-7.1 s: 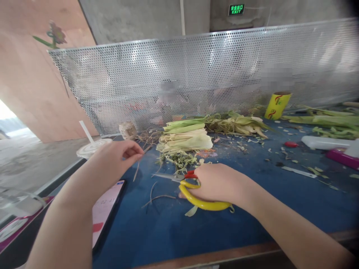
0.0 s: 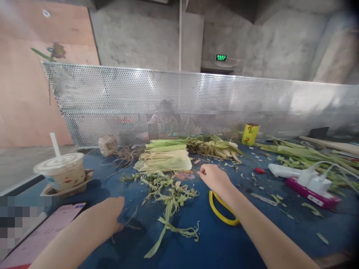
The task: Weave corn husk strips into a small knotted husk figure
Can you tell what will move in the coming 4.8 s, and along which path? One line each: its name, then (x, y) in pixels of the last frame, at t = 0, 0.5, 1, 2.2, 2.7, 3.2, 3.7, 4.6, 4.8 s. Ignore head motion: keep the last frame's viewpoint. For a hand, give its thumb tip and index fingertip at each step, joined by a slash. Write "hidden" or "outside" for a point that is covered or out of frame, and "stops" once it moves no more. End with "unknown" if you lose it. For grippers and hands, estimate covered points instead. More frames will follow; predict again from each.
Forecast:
pale corn husk: hidden hidden hidden hidden (176, 130) (167, 133) (174, 160) (162, 193) (160, 187)
right hand: (201, 173)/(203, 177) (201, 171)/(203, 177) (193, 167)/(194, 165) unknown

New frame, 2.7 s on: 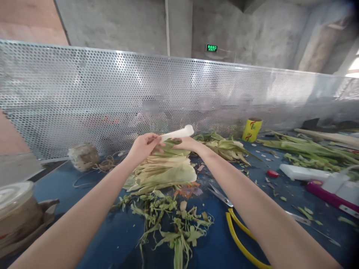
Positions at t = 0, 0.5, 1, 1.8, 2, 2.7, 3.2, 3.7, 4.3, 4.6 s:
red and yellow scissors: (238, 223) (238, 223) (238, 223) (238, 223) (238, 223) (238, 223) (238, 223) (245, 225) (246, 221) (251, 207)
pale corn husk: (176, 134) (166, 141) (184, 188) outside (169, 266) outside outside outside outside outside
left hand: (164, 139)/(163, 143) (157, 156)/(155, 159) (164, 230)/(164, 224) outside/(191, 257) (190, 245)/(187, 257) (186, 261)/outside outside/(189, 258) (171, 239)/(170, 217) (171, 258)/(160, 192) (167, 253)/(173, 239)

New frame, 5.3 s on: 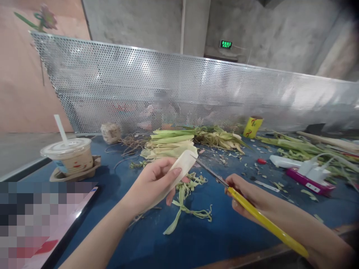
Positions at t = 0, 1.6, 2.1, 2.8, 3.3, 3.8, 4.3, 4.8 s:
red and yellow scissors: (241, 199) (262, 213) (260, 201) (259, 192) (243, 189) stops
pale corn husk: (175, 176) (182, 195) (215, 188) (194, 189) (181, 199) (182, 204) (182, 187) (189, 202)
small pale husk tip: hidden (211, 169) (243, 167) (224, 188) (222, 189) hidden hidden hidden
left hand: (183, 169)/(184, 172) (204, 183)/(201, 178) (242, 180)/(234, 177) (218, 179)/(211, 177) (202, 181)/(199, 171) (201, 180)/(198, 179) (184, 167)/(181, 164) (176, 165)/(175, 172)
right hand: (226, 203)/(228, 197) (244, 217)/(246, 217) unknown

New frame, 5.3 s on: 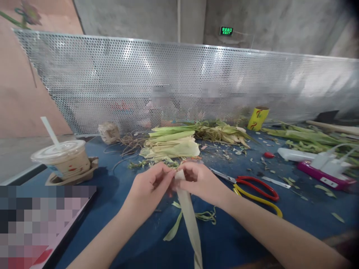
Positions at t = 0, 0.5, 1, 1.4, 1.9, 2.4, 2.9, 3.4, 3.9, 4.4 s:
pale corn husk: (189, 213) (189, 203) (182, 206) (173, 213) (181, 212) (186, 213) (185, 215) (185, 218) (194, 204) (191, 207)
left hand: (176, 175)/(174, 182) (178, 174)/(173, 168) (176, 173)/(173, 171) (171, 173)/(173, 173) (176, 174)/(181, 171) (179, 177)/(179, 185) (179, 180)/(175, 190) (178, 182)/(174, 193) (185, 168)/(184, 179) (183, 177)/(182, 188)
right hand: (174, 185)/(175, 181) (177, 176)/(178, 174) (181, 171)/(173, 164) (179, 175)/(176, 177) (180, 178)/(170, 170) (176, 176)/(177, 173) (177, 178)/(182, 186) (179, 181)/(183, 189) (188, 168)/(191, 175) (185, 178)/(189, 183)

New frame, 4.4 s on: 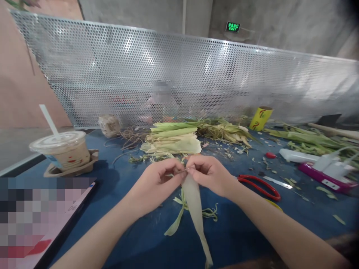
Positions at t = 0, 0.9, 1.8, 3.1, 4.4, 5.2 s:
pale corn husk: (194, 203) (198, 192) (192, 186) (188, 179) (198, 204) (203, 191)
narrow pale husk strip: hidden hidden (192, 158) (198, 157) (200, 152) (235, 151)
left hand: (187, 173)/(185, 183) (191, 177)/(187, 174) (189, 171)/(186, 166) (188, 175)/(188, 159) (184, 180)/(188, 164) (199, 183)/(196, 178)
right hand: (188, 174)/(192, 179) (188, 162)/(191, 173) (188, 158)/(189, 160) (197, 147)/(200, 146) (203, 141)/(205, 141) (240, 151)/(235, 152)

